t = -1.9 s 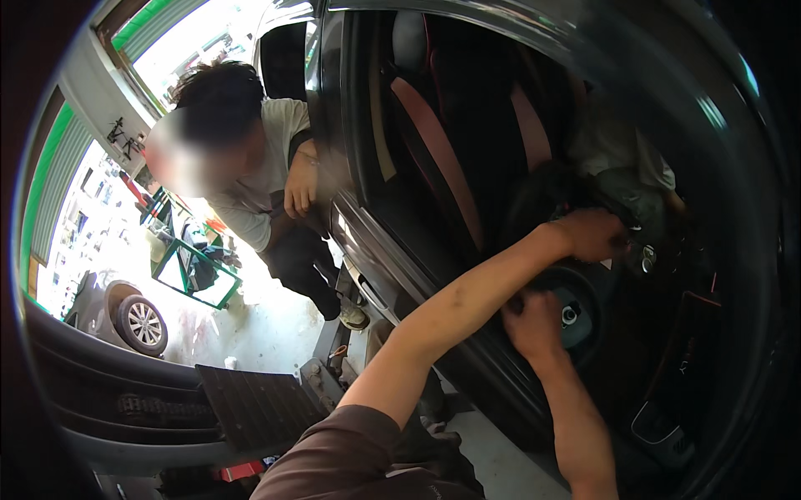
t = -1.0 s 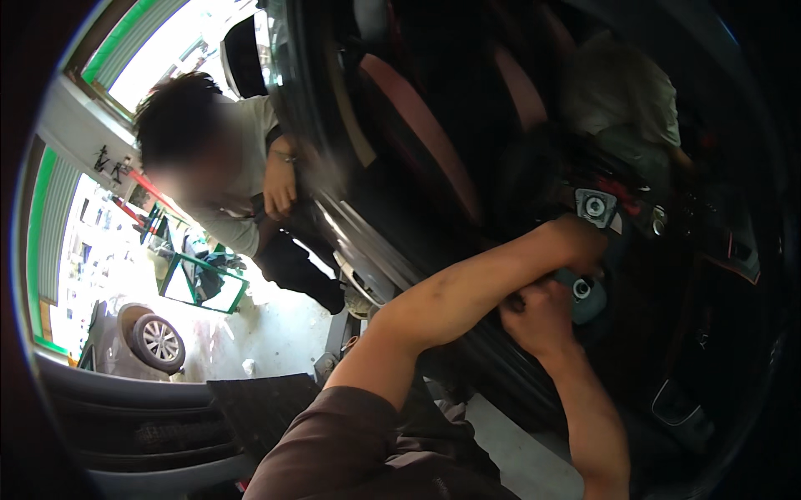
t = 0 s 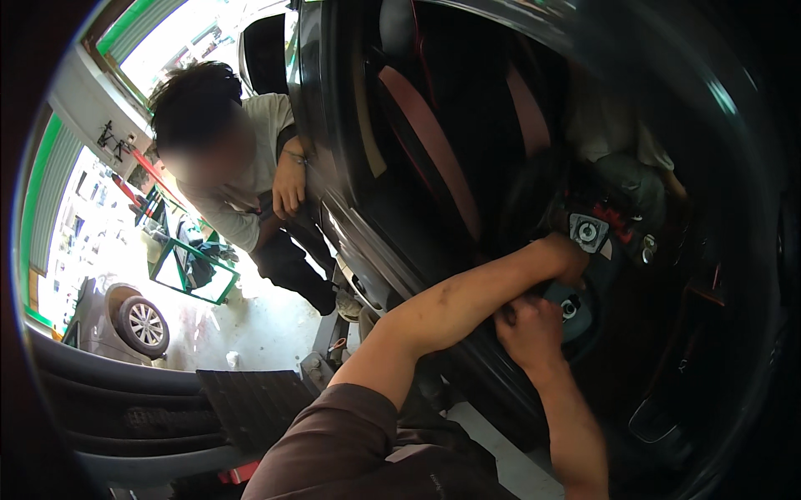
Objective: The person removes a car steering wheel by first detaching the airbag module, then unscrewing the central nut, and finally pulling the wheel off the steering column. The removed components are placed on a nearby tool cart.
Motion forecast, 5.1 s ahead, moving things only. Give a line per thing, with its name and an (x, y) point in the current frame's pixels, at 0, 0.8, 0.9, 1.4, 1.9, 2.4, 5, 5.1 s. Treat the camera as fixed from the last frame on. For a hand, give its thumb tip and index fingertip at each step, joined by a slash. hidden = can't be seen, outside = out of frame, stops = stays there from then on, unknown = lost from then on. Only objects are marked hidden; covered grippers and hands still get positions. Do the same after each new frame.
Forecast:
grey steering wheel with black rim: (568, 309) (566, 307) (565, 308) (566, 310) (570, 311) (571, 311) (572, 336) (569, 336)
left hand: (580, 291)/(566, 272) (583, 280)/(571, 262) (583, 282)/(572, 264) (585, 293)/(568, 277) (584, 295)/(569, 278) (580, 291)/(566, 276) (319, 478)/(303, 446) (342, 462)/(330, 429)
right hand: (499, 306)/(507, 307) (499, 305)/(508, 307) (499, 308)/(508, 310) (493, 309)/(503, 313) (492, 311)/(501, 312) (490, 310)/(500, 315) (494, 274)/(502, 283) (494, 273)/(502, 284)

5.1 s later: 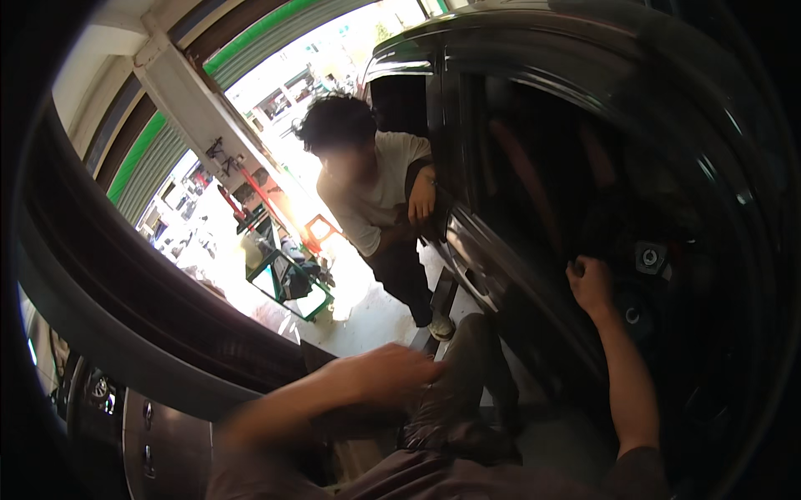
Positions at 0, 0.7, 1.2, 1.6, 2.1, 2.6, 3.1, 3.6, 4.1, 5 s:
grey steering wheel with black rim: (632, 316) (635, 304) (636, 295) (638, 295) (640, 297) (638, 297) stops
left hand: (447, 390)/(441, 365) (653, 283)/(649, 273) (642, 287)/(636, 280) (640, 285)/(632, 275) (639, 292)/(630, 281) (640, 302)/(628, 295) stops
right hand: (574, 264)/(580, 275) (579, 285)/(584, 281) (574, 286)/(580, 278) (572, 288)/(576, 279) (568, 285)/(571, 284) (566, 291)/(570, 292) (567, 288)/(574, 288) (567, 290)/(573, 290) (569, 293)/(574, 283) (572, 291)/(577, 282)

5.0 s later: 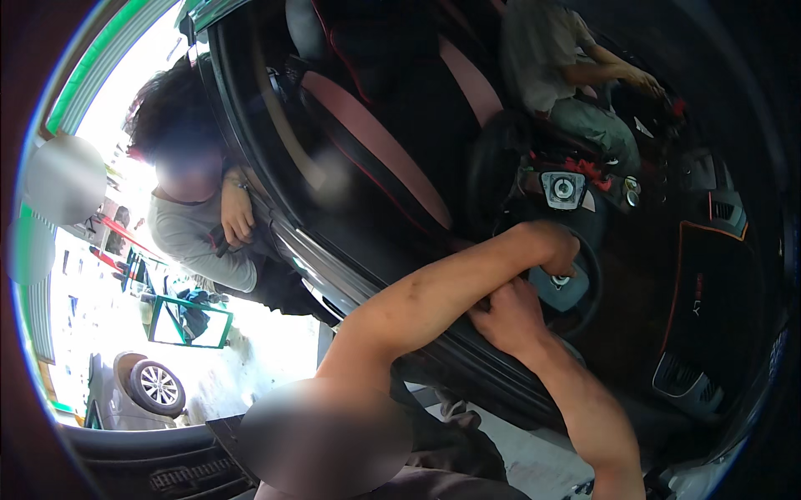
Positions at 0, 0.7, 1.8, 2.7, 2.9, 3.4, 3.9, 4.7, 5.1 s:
right hand: (468, 300)/(473, 282) (473, 299)/(476, 282) (474, 291)/(483, 262) (482, 290)/(484, 264) (482, 289)/(484, 261) (472, 294)/(481, 263) stops

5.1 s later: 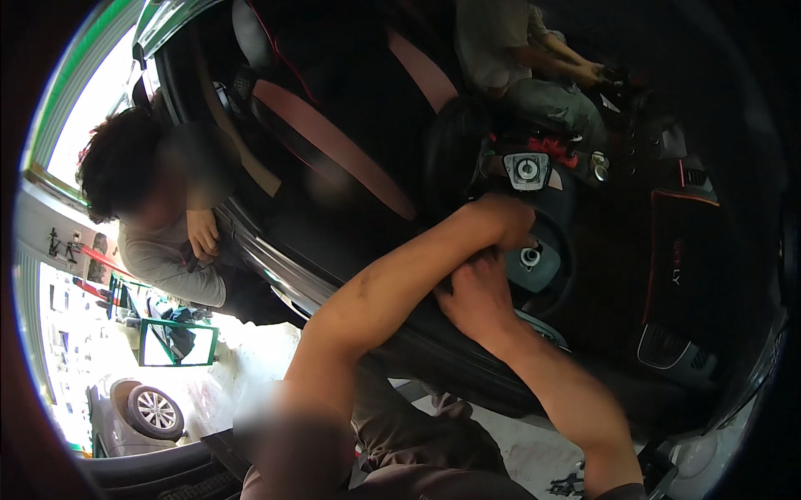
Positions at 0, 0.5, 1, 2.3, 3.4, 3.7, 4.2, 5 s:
grey steering wheel with black rim: (529, 257) (525, 259) (526, 259) (529, 256) (523, 260) (527, 259) (526, 260) (489, 257)
left hand: (534, 250)/(516, 233) (536, 244)/(518, 230) (537, 248)/(518, 232) (530, 245)/(511, 228) (533, 242)/(512, 224) (527, 238)/(510, 220) (531, 228)/(515, 209) (535, 212)/(534, 198)
right hand: (438, 282)/(442, 248) (441, 279)/(444, 248) (435, 280)/(443, 250) (436, 283)/(444, 248) (438, 283)/(448, 242) (434, 279)/(440, 249) (436, 275)/(441, 243) (449, 268)/(454, 249)

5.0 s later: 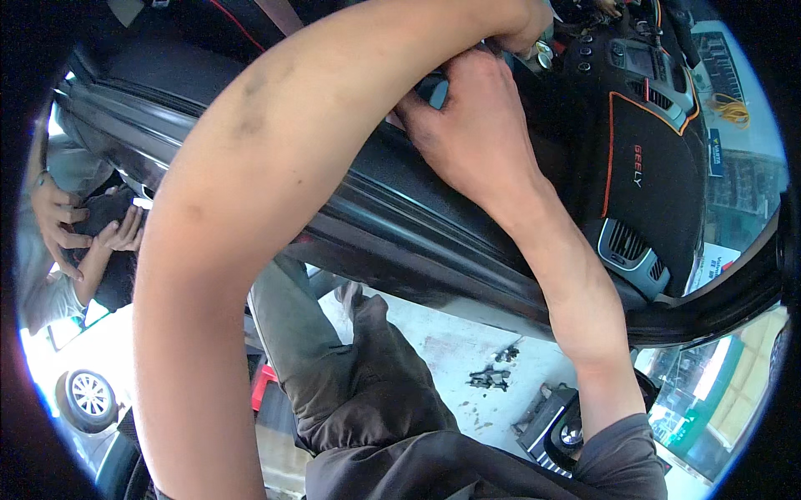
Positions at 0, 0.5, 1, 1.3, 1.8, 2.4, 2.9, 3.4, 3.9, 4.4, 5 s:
grey steering wheel with black rim: (448, 92) (428, 88) (435, 84) (423, 94) (497, 105) (505, 102) (506, 103) (498, 106) stops
left hand: (512, 54)/(509, 42) (494, 80)/(510, 57) (483, 70)/(494, 59) (485, 62)/(490, 58) (506, 97)/(487, 69) (504, 85)/(481, 59) (496, 79)/(482, 65) (504, 102)/(481, 79) (503, 103)/(487, 80) (510, 109)/(483, 79) (501, 96)/(485, 76)
right hand: (398, 87)/(409, 63) (397, 83)/(410, 78) (395, 81)/(419, 43) (390, 97)/(412, 81) (383, 110)/(393, 63) (375, 119)/(389, 67) (372, 121)/(384, 66) (372, 124)/(384, 67) (378, 127)/(384, 68) (383, 124)/(380, 63) (379, 123)/(383, 61)

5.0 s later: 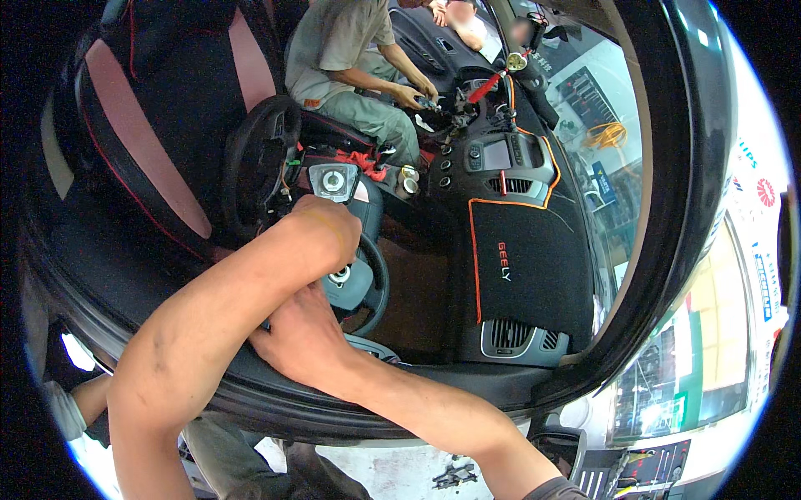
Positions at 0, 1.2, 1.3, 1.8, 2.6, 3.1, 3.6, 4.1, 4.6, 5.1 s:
left hand: (346, 262)/(332, 244) (341, 266)/(323, 244) (341, 261)/(322, 240) (342, 262)/(325, 241) (354, 280)/(335, 261) (355, 280)/(341, 258) (355, 281)/(335, 262) (355, 282)/(336, 263) (326, 231)/(309, 210) (331, 228)/(316, 207)
right hand: (248, 321)/(241, 268) (241, 319)/(242, 273) (235, 316)/(239, 271) (235, 313)/(241, 272) (244, 322)/(243, 276) (240, 321)/(241, 278) (240, 321)/(240, 280) (246, 323)/(245, 278) (255, 291)/(257, 279) (273, 285)/(273, 275)

